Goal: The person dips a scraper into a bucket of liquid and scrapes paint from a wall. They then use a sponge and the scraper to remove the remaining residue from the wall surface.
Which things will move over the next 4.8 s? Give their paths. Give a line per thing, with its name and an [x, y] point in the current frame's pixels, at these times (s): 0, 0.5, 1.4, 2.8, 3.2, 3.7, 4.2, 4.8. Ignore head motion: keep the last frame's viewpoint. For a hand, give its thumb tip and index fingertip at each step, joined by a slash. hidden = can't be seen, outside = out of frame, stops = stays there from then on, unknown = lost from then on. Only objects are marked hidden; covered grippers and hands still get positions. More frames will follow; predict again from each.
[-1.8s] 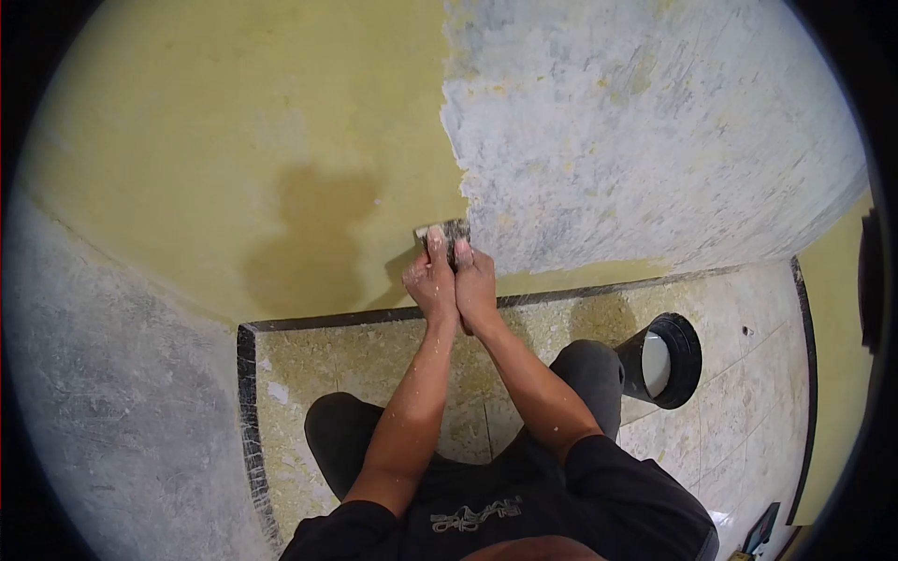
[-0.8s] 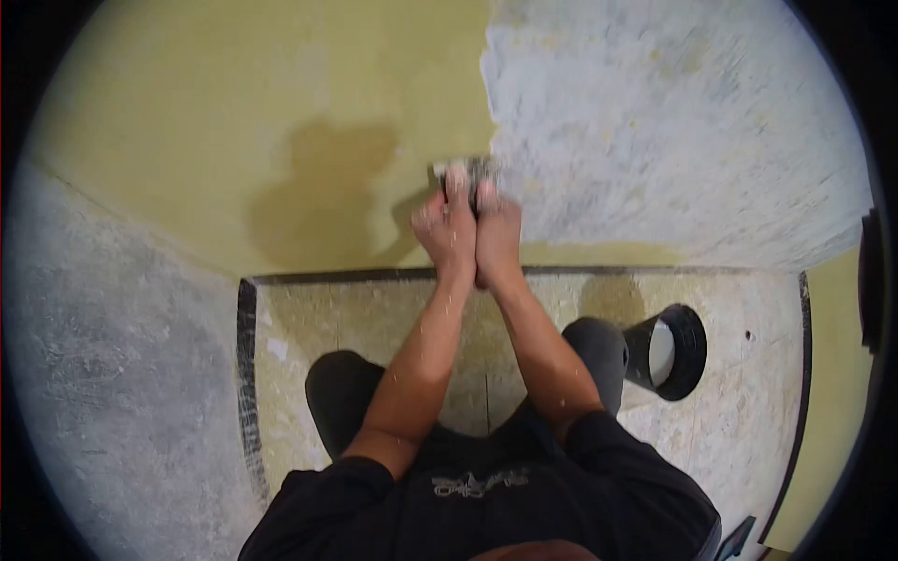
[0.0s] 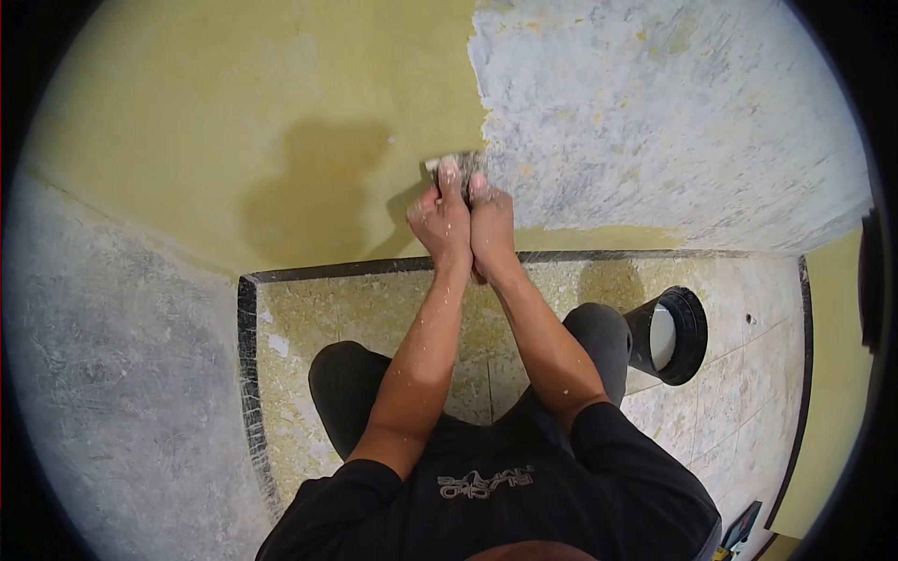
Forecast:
metal paint scraper with wooden handle: [464, 194] [457, 208] [466, 197] [462, 138] [564, 216] [661, 263] [700, 308] [589, 290]
left hand: [444, 163]/[455, 193] [442, 183]/[449, 205] [451, 170]/[456, 199] [444, 105]/[448, 143] [483, 160]/[467, 160] [499, 207]/[522, 175] [517, 283]/[530, 265] [544, 281]/[538, 276]
right hand: [474, 177]/[458, 203] [470, 194]/[453, 217] [478, 183]/[461, 205] [479, 118]/[454, 154] [573, 188]/[558, 214] [657, 259]/[654, 259] [700, 297]/[696, 296] [585, 275]/[582, 290]

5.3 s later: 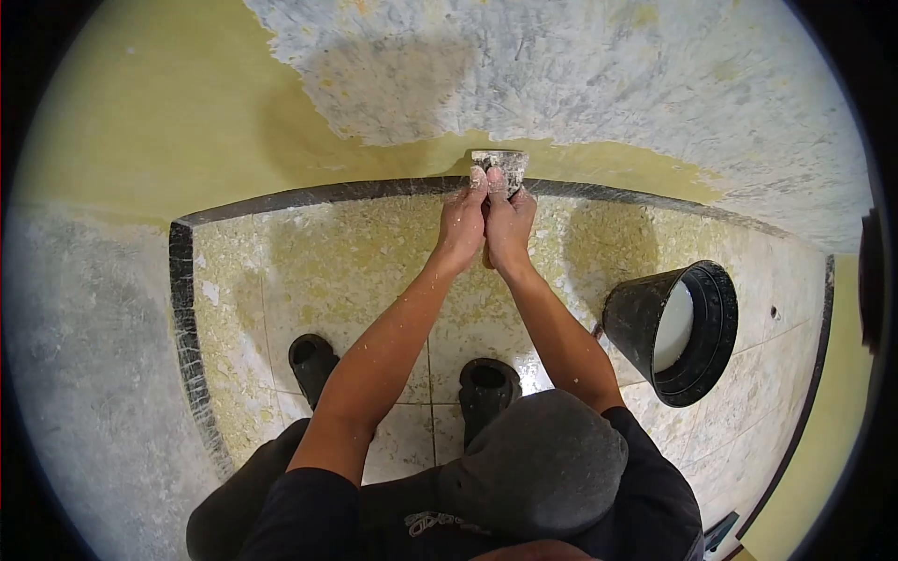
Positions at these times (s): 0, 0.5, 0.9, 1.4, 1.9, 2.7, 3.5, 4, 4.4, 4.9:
metal paint scraper with wooden handle: [495, 194] [495, 179] [479, 190] [488, 220] [540, 194] [483, 221] [530, 154] [523, 157] [503, 158] [515, 160]
left hand: [479, 178]/[495, 186] [479, 162]/[499, 168] [466, 173]/[487, 187] [465, 177]/[481, 207] [536, 175]/[544, 201] [456, 179]/[481, 201] [523, 152]/[544, 155] [521, 156]/[536, 158] [512, 154]/[525, 158] [509, 169]/[513, 165]
right hand: [490, 173]/[482, 189] [490, 159]/[485, 175] [476, 170]/[467, 193] [491, 281]/[516, 238] [559, 240]/[567, 190] [479, 225]/[476, 234] [573, 217]/[542, 142] [556, 197]/[530, 145] [524, 187]/[502, 145] [550, 185]/[550, 155]

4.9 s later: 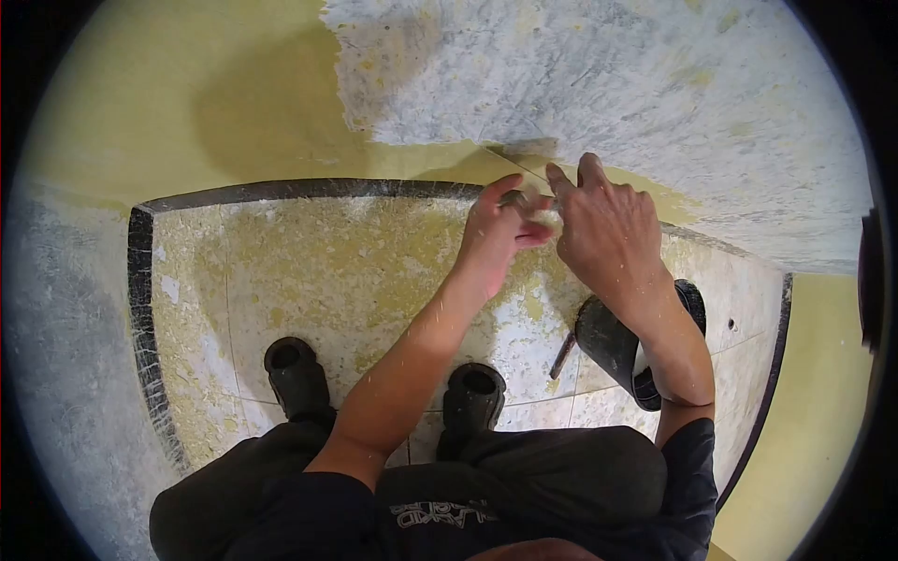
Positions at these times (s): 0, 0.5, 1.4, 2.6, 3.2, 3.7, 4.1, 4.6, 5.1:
metal paint scraper with wooden handle: [542, 180] [561, 192] [539, 189] [523, 201] [507, 191] [503, 162] [531, 173] [526, 196] [520, 182]
left hand: [527, 185]/[522, 179] [516, 165]/[547, 174] [530, 155]/[542, 164] [505, 158]/[506, 179] [480, 149]/[488, 175] [479, 145]/[492, 166] [453, 195]/[443, 178] [483, 234]/[480, 196] [502, 165]/[528, 165]
right hand: [576, 209]/[575, 179] [592, 255]/[586, 212] [541, 215]/[564, 201] [503, 235]/[524, 215] [485, 238]/[499, 206] [511, 184]/[514, 159] [542, 189]/[535, 171] [523, 216]/[532, 203] [524, 193]/[542, 178]

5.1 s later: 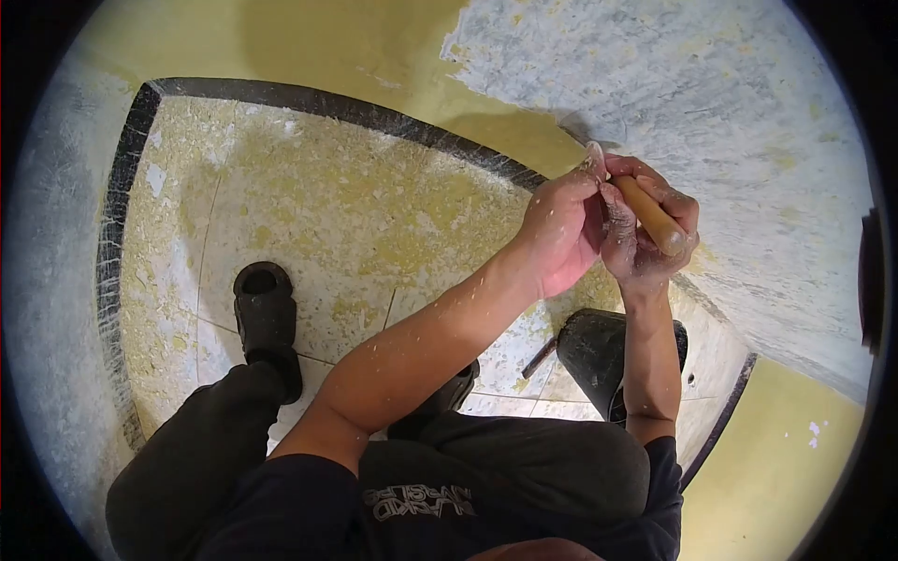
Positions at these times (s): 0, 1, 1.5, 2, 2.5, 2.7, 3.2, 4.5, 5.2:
metal paint scraper with wooden handle: [613, 177] [604, 174] [595, 180] [601, 179] [582, 177] [587, 181] [603, 188] [585, 323] [617, 350]
left hand: [598, 154]/[623, 164] [591, 151]/[621, 172] [567, 150]/[597, 172] [578, 142]/[600, 153] [559, 136]/[578, 156] [563, 144]/[585, 159] [578, 150]/[593, 169] [606, 333]/[601, 325] [642, 364]/[629, 356]
right hand: [615, 190]/[643, 183] [600, 189]/[618, 196] [584, 196]/[617, 191] [581, 185]/[595, 198] [563, 190]/[597, 193] [560, 196]/[600, 191] [584, 200]/[618, 198] [598, 355]/[608, 338] [607, 367]/[605, 353]

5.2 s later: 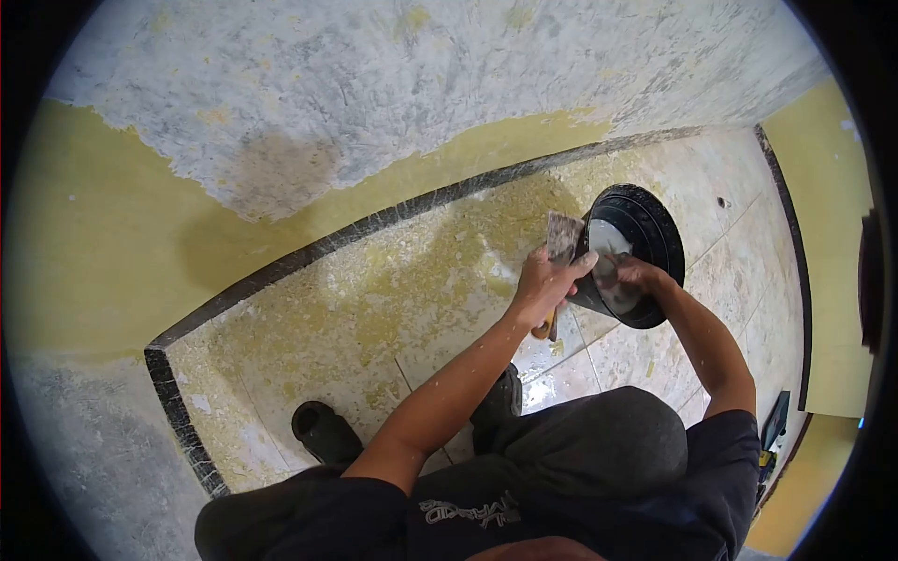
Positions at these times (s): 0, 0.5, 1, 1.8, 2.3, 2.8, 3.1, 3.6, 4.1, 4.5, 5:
metal paint scraper with wooden handle: [560, 266] [581, 287] [579, 332] [438, 323] [370, 303] [357, 320] [297, 322] [283, 322] [263, 324] [245, 317] [226, 338]
gray and orange sponge: [609, 272] [613, 302] [618, 318] [646, 285] [644, 308] [641, 230] [537, 134] [606, 137] [575, 138] [491, 145] [250, 244]
left hand: [592, 258]/[579, 261] [606, 282]/[601, 295] [608, 326]/[603, 336] [445, 345]/[423, 336] [387, 322]/[368, 321] [379, 336]/[366, 335] [321, 332]/[316, 335] [307, 327]/[309, 331] [285, 324]/[289, 323] [265, 323]/[265, 324] [249, 344]/[254, 348]
right hand: [596, 278]/[593, 266] [601, 305]/[600, 295] [620, 343]/[615, 330] [648, 278]/[643, 262] [654, 286]/[658, 279] [683, 200]/[662, 209] [547, 121]/[553, 127] [625, 137]/[615, 134] [590, 129]/[592, 133] [492, 138]/[519, 143] [253, 264]/[239, 263]

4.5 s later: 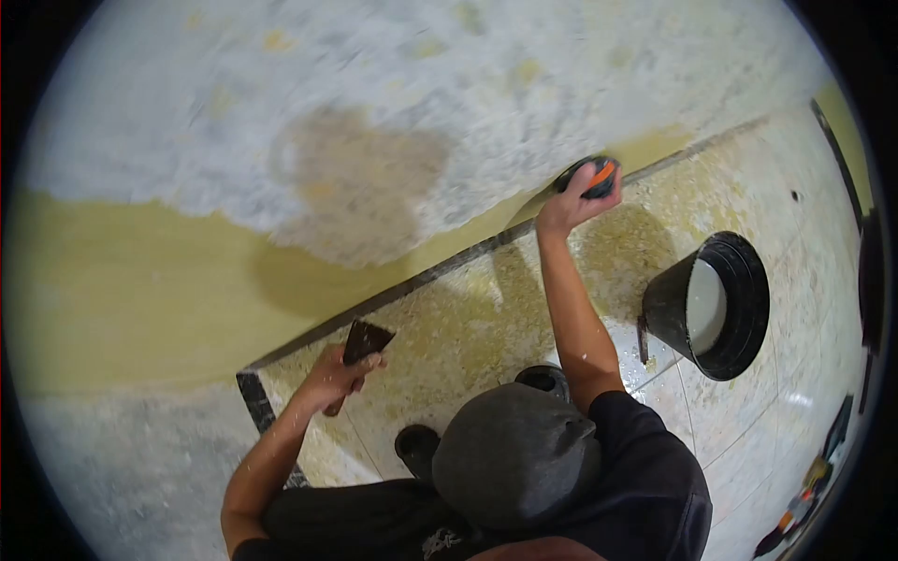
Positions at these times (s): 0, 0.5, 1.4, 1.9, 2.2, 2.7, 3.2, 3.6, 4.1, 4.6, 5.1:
metal paint scraper with wooden handle: [355, 358] [337, 378] [371, 354] [398, 335] [376, 349] [362, 357] [331, 378] [324, 389] [340, 372] [340, 378] [337, 394]
gray and orange sponge: [589, 177] [355, 288] [578, 201] [599, 191] [674, 149] [661, 151] [561, 204] [516, 230] [682, 144] [494, 230] [362, 295]
left hand: [377, 363]/[375, 362] [362, 385]/[366, 386] [396, 357]/[397, 351] [422, 338]/[421, 336] [402, 347]/[401, 347] [382, 355]/[384, 355] [352, 376]/[356, 375] [345, 387]/[349, 384] [357, 373]/[362, 375] [363, 380]/[366, 382] [361, 400]/[366, 400]
right hand: [591, 171]/[615, 171] [360, 307]/[346, 307] [606, 199]/[602, 187] [600, 176]/[615, 191] [690, 141]/[690, 155] [656, 142]/[674, 155] [548, 194]/[578, 205] [514, 219]/[541, 229] [700, 133]/[700, 141] [469, 233]/[512, 225] [373, 305]/[354, 307]

